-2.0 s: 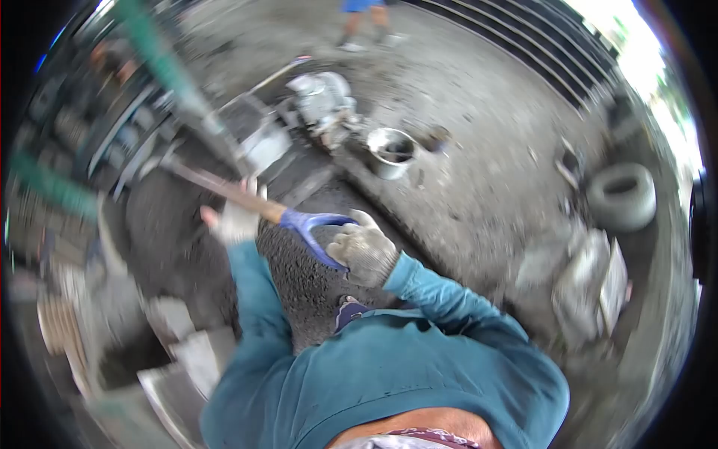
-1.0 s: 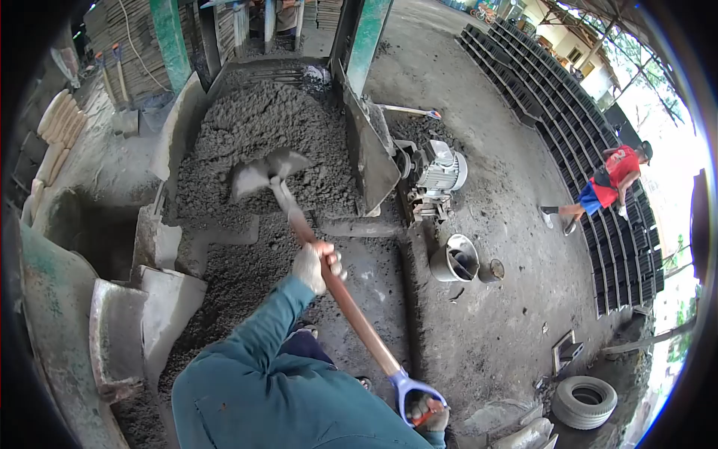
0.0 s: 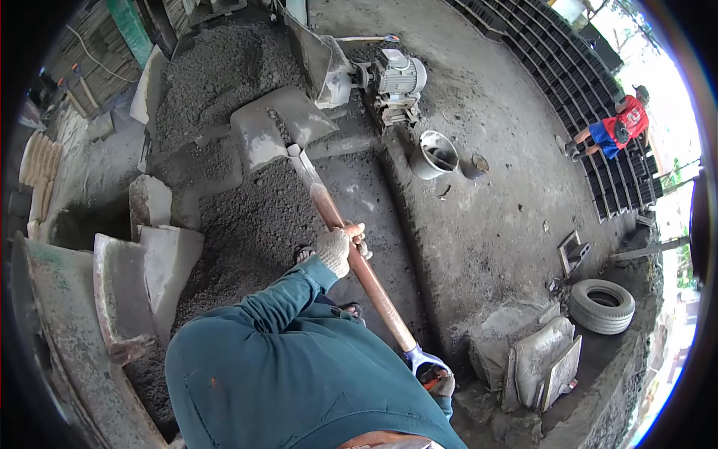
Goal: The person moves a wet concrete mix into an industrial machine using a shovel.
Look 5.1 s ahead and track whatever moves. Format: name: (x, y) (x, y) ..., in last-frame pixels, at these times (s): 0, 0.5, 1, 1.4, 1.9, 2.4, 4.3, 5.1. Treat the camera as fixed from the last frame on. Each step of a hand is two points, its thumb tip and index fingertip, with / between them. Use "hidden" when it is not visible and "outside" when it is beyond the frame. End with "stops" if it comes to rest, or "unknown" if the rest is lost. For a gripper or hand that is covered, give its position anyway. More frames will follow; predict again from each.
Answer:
shovel with blue and orange handle: (328, 211) (336, 207) (294, 124) (283, 64) (324, 65) (226, 35) (339, 413) (386, 404)
left hand: (360, 224)/(354, 230) (324, 188)/(349, 205) (276, 101)/(301, 115) (262, 40)/(278, 54) (302, 76)/(354, 77) (199, 55)/(227, 51) outside (441, 421)/(444, 414)
right hand: (436, 368)/(433, 370) (455, 358)/(448, 364) (387, 268)/(386, 268) (435, 192)/(444, 167) unknown

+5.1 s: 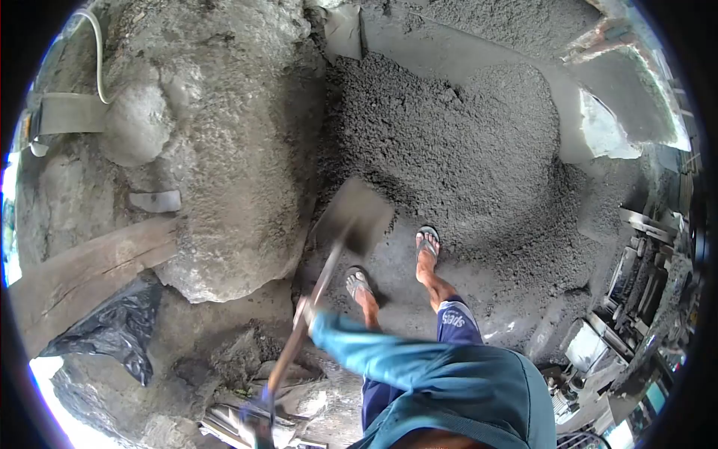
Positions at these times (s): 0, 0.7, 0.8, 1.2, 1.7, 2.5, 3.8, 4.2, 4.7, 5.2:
shovel with blue and orange handle: (309, 311) (464, 305) (512, 309) hidden (420, 301) (343, 297) (642, 398) (476, 355) (333, 347) (376, 304)
left hand: (259, 374)/(267, 377) (310, 347)/(326, 365) (334, 333)/(349, 353) unknown
right hand: (306, 299)/(307, 301) (477, 283)/(479, 282) (531, 291)/(532, 293) unknown

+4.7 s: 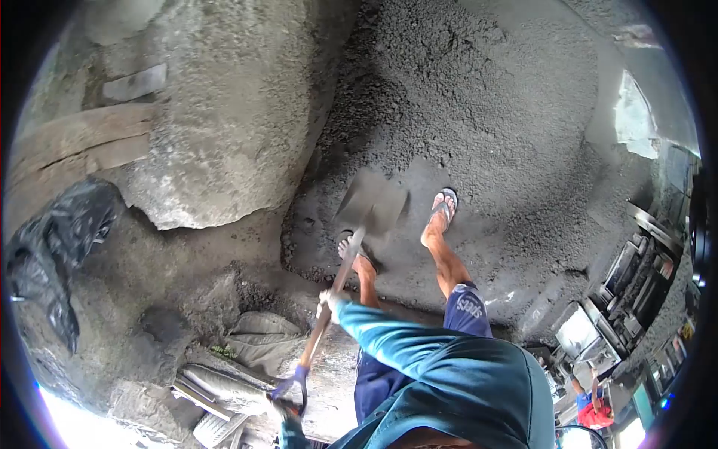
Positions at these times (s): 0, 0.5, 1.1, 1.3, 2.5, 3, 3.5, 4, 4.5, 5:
shovel with blue and orange handle: (332, 297) (394, 244) (677, 304) hidden (537, 428) (535, 403) (546, 376) (592, 333) (631, 296) (597, 296)
left hand: (265, 388)/(282, 380) (298, 331)/(309, 340) (638, 336)/(600, 335) unknown
right hand: (330, 283)/(329, 284) (389, 227)/(392, 230) (684, 273)/(680, 278) unknown

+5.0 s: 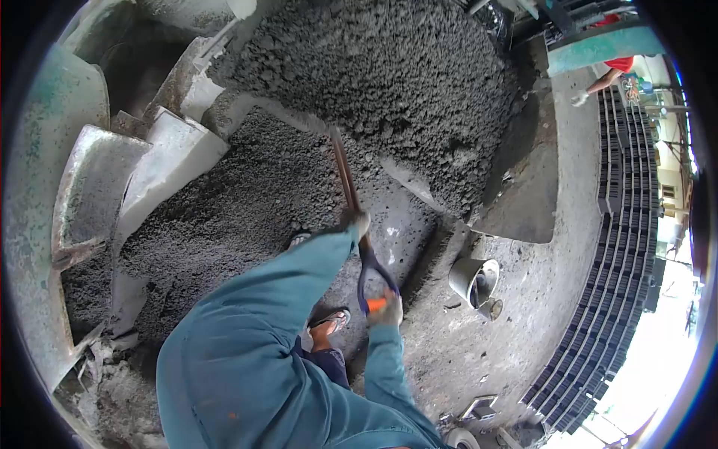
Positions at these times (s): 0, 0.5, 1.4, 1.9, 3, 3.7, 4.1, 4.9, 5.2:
shovel with blue and orange handle: (351, 200) (312, 146) (337, 339) (348, 360) (298, 371) (513, 425) (386, 316) (384, 365) (413, 314)
left hand: (362, 220)/(357, 219) (320, 134)/(316, 139) (342, 314)/(338, 317) (356, 358)/(353, 361) (307, 350)/(302, 353) (568, 178)/(563, 194) (418, 305)/(399, 312) (406, 398)/(404, 399) (423, 289)/(434, 315)
right hand: (379, 293)/(381, 291) (342, 213)/(348, 199) (361, 418)/(371, 412) (365, 431)/(367, 430) (352, 437)/(345, 437) outside (346, 400)/(345, 397) (372, 438)/(370, 437) outside

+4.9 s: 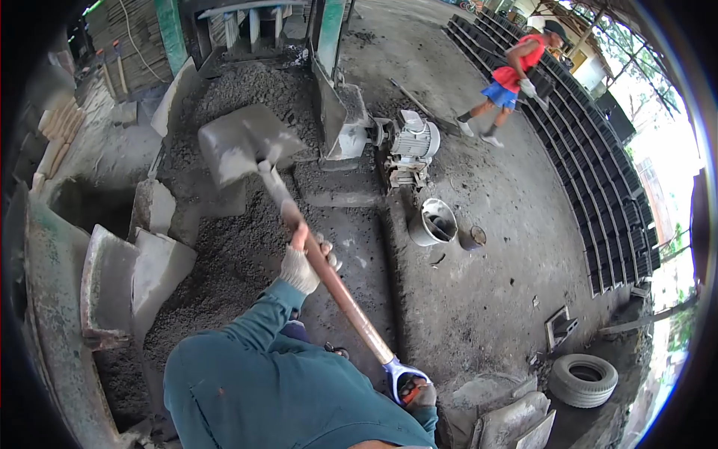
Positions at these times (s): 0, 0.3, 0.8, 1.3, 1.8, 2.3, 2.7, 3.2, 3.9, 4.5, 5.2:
shovel with blue and orange handle: (312, 250) (296, 199) (273, 143) (320, 240) (330, 256) (330, 246) (308, 193) (325, 150) (318, 150) (292, 137) (340, 304)
left hand: (300, 222)/(317, 240) (272, 169)/(299, 184) (258, 105)/(271, 119) (336, 230)/(332, 241) (338, 220)/(334, 229) (316, 218)/(336, 239) (293, 164)/(315, 184) (305, 105)/(321, 125) (264, 147)/(333, 153) (261, 102)/(270, 111) (347, 302)/(345, 305)
right hand: (416, 380)/(413, 379) (436, 366)/(419, 369) (345, 241)/(336, 248) (414, 384)/(412, 384) (419, 398)/(414, 401) (421, 394)/(409, 397) (388, 341)/(380, 341) (490, 332)/(493, 309) unknown

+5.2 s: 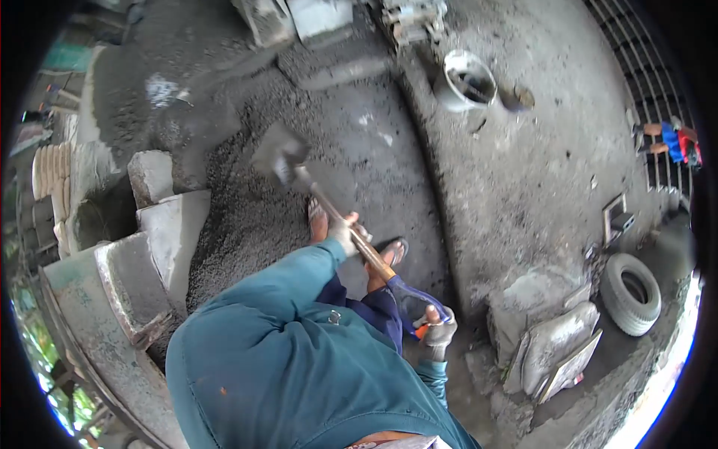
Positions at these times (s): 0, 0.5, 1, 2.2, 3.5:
shovel with blue and orange handle: (342, 224) (397, 228) (320, 156) (350, 222) (355, 199)
left hand: (356, 214)/(356, 218) (410, 231)/(411, 238) (324, 172)/(332, 184) (362, 220)/(359, 220) (365, 197)/(367, 206)
right hand: (433, 306)/(432, 311) (450, 304)/(451, 305) (338, 201)/(341, 199) (405, 297)/(407, 299) (399, 254)/(402, 252)

